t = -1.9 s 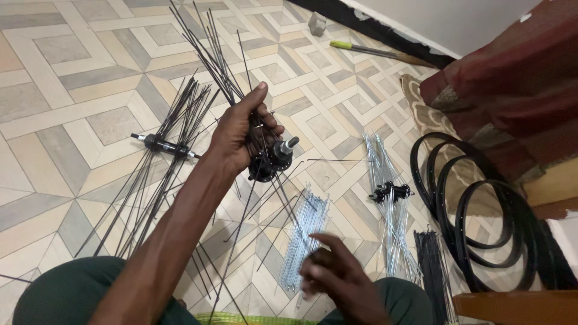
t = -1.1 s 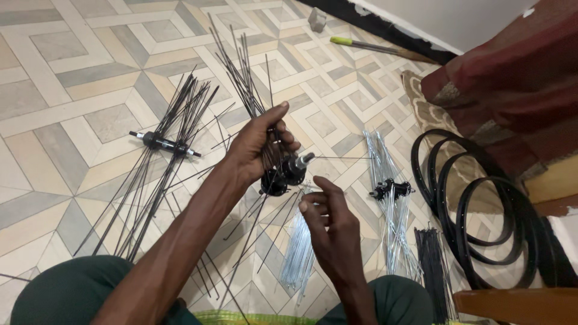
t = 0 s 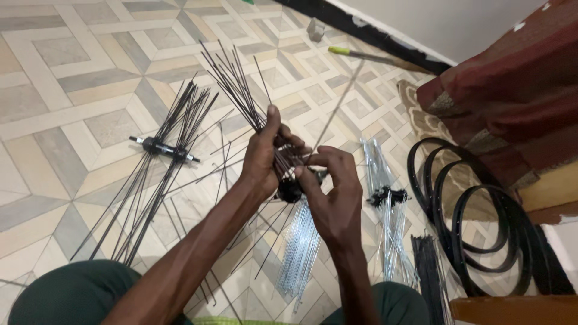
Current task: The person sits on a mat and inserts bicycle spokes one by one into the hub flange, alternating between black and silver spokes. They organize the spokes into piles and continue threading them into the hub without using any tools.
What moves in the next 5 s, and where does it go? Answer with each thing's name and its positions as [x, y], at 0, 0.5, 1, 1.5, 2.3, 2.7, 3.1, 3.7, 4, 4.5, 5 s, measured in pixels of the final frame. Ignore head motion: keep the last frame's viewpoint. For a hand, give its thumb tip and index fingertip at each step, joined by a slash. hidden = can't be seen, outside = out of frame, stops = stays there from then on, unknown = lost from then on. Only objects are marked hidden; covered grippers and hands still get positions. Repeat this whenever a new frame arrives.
black bicycle hub: [296, 185] [298, 188] [300, 175] [305, 181] [319, 163] [321, 173] [317, 179] [310, 176] [310, 184] [307, 185] [292, 166]
bunch of black spokes: [253, 113] [262, 113] [245, 122] [247, 124] [248, 92] [257, 97] [267, 95] [254, 100] [267, 98] [268, 109] [222, 117]
left hand: [271, 108]/[285, 132] [285, 112]/[293, 136] [243, 108]/[280, 116] [269, 120]/[286, 123] [278, 97]/[290, 93] [292, 107]/[301, 99] [303, 109]/[312, 106] [262, 96]/[286, 114] [273, 96]/[299, 117] [284, 102]/[293, 126] [229, 101]/[253, 121]
right hand: [302, 167]/[307, 159] [329, 155]/[334, 152] [358, 173]/[368, 167] [356, 161]/[368, 154] [336, 149]/[366, 121] [368, 112]/[352, 110] [326, 131]/[327, 124] [351, 114]/[368, 95] [316, 131]/[318, 112] [359, 114]/[357, 110] [339, 215]/[339, 208]

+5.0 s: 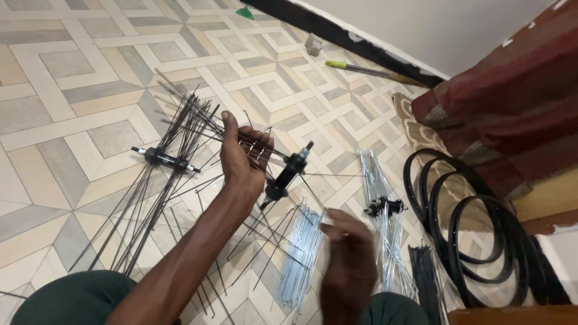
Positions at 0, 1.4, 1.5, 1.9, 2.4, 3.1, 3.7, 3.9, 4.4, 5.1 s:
black bicycle hub: [286, 176] [297, 193] [300, 193] [291, 211] [307, 205] [316, 153] [314, 161] [310, 157] [305, 150] [315, 163]
bunch of black spokes: [217, 129] [248, 122] [246, 124] [276, 128] [312, 161] [309, 193] [286, 213] [310, 202] [303, 199] [317, 205]
left hand: [223, 114]/[247, 133] [268, 116]/[281, 139] [266, 115]/[279, 137] [294, 123]/[300, 149] [306, 149]/[248, 138] [315, 168]/[319, 154] [311, 174]/[327, 148] [310, 169]/[321, 153] [305, 159]/[311, 145] [305, 174]/[314, 159]
right hand: [332, 225]/[333, 218] [321, 177]/[329, 170] [322, 179]/[339, 162] [308, 197]/[314, 170] [337, 190]/[325, 186] [356, 194]/[346, 183] [292, 210]/[332, 186] [296, 210]/[335, 187] [329, 243]/[335, 227] [475, 305]/[425, 260]

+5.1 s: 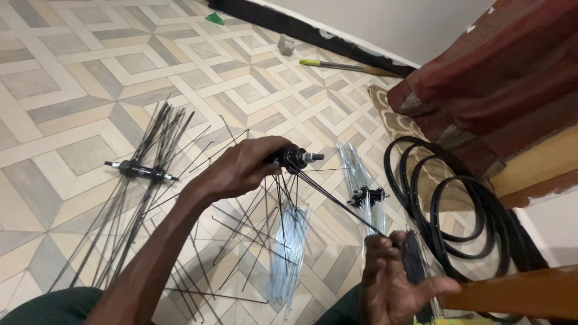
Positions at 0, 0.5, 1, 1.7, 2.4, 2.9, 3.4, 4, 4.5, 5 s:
black bicycle hub: [287, 158] [292, 168] [286, 167] [284, 172] [293, 165] [282, 149] [280, 152] [284, 163] [283, 160] [276, 150]
bunch of black spokes: [294, 199] [306, 194] [278, 205] [274, 220] [264, 218] [269, 206] [273, 214] [276, 221] [268, 220] [261, 208]
left hand: [278, 170]/[286, 155] [287, 184]/[296, 166] [282, 173]/[295, 162] [280, 178]/[294, 167] [286, 176]/[306, 164] [276, 159]/[293, 151] [273, 162]/[290, 145] [274, 171]/[296, 154] [274, 171]/[293, 152] [270, 158]/[287, 145]
right hand: [448, 277]/[399, 240] [417, 184]/[408, 178] [409, 207]/[400, 198] [346, 163]/[377, 133] [288, 198]/[304, 172] [336, 265]/[324, 248] [350, 262]/[349, 239] [335, 248]/[323, 239] [287, 205]/[299, 177] [431, 250]/[382, 234]

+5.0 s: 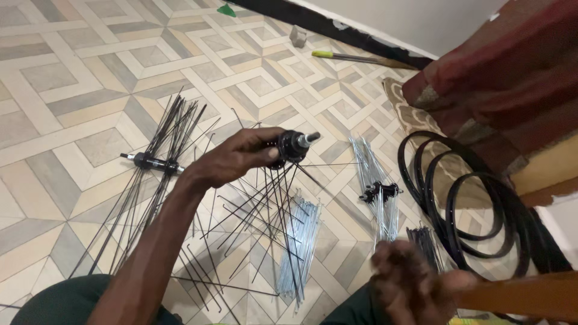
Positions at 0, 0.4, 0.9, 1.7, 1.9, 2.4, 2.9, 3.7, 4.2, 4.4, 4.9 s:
black bicycle hub: [287, 148] [298, 178] [288, 155] [300, 166] [298, 162] [291, 155] [295, 155] [293, 152] [284, 146] [291, 142] [294, 162]
bunch of black spokes: [271, 208] [287, 228] [281, 214] [289, 220] [287, 217] [283, 213] [282, 210] [280, 213] [263, 210] [260, 210] [250, 221]
left hand: [281, 156]/[299, 142] [292, 184]/[310, 175] [282, 159]/[298, 146] [296, 174]/[308, 165] [292, 169]/[307, 155] [287, 163]/[302, 149] [287, 164]/[300, 149] [286, 159]/[291, 130] [281, 149]/[273, 125] [284, 145]/[274, 120] [287, 167]/[294, 154]
right hand: [450, 258]/[396, 239] [372, 176]/[357, 167] [308, 243]/[320, 199] [420, 203]/[395, 191] [358, 180]/[348, 175] [370, 155]/[376, 139] [405, 139]/[400, 130] [324, 167]/[334, 147] [369, 264]/[337, 248] [438, 283]/[391, 236] [385, 171]/[379, 168]

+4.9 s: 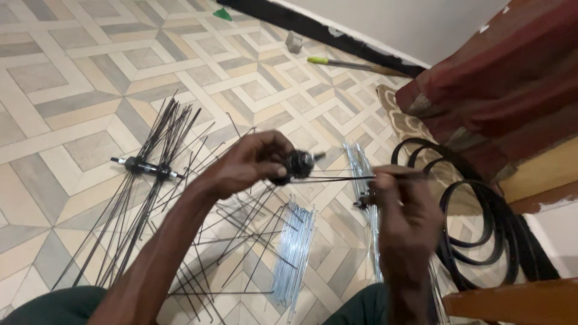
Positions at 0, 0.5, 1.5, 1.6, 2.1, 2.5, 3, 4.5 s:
black bicycle hub: [292, 166] [296, 156] [294, 156] [281, 157] [272, 183] [284, 184] [288, 189] [318, 253]
left hand: [285, 171]/[292, 158] [289, 165]/[296, 145] [289, 145]/[289, 143] [282, 137]/[281, 143] [263, 165]/[282, 172] [262, 192]/[293, 178] [285, 198]/[289, 192] [314, 252]/[339, 240]
right hand: [382, 177]/[376, 174] [320, 192]/[331, 169] [263, 210]/[278, 180] [274, 201]/[269, 186] [297, 217]/[283, 210] [323, 223]/[298, 209] [354, 211]/[312, 204] [335, 224]/[307, 230]

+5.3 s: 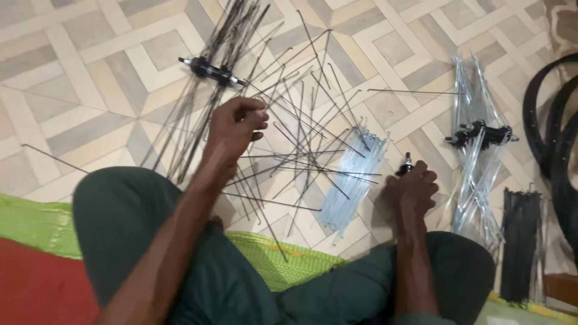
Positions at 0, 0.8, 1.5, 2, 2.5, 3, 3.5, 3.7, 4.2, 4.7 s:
bunch of black spokes: [298, 144] [288, 134] [306, 128] [300, 122] [290, 122] [290, 131] [288, 130] [286, 132] [285, 131] [282, 127]
bundle of silver spokes: [352, 181] [352, 181] [352, 181] [352, 181] [352, 181] [338, 185] [343, 189] [342, 186] [344, 181] [361, 178]
single black spoke: [415, 91] [415, 91] [415, 91] [370, 99] [310, 109] [315, 102] stops
left hand: [262, 114]/[262, 107] [280, 166]/[236, 157] [274, 126]/[246, 104] [286, 113]/[253, 98] [281, 102]/[269, 108] [298, 120]/[295, 100] [321, 167]/[314, 153] [324, 170]/[306, 148] [327, 175]/[305, 131] [304, 163]/[302, 124]
right hand: [390, 176]/[419, 164] [353, 172]/[359, 159] [392, 150]/[395, 140] [371, 86]/[380, 93] [296, 127]/[311, 124] [354, 155]/[347, 147] [341, 165]/[336, 152] [338, 165]/[341, 150] [334, 160]/[346, 139] [358, 160]/[362, 137]

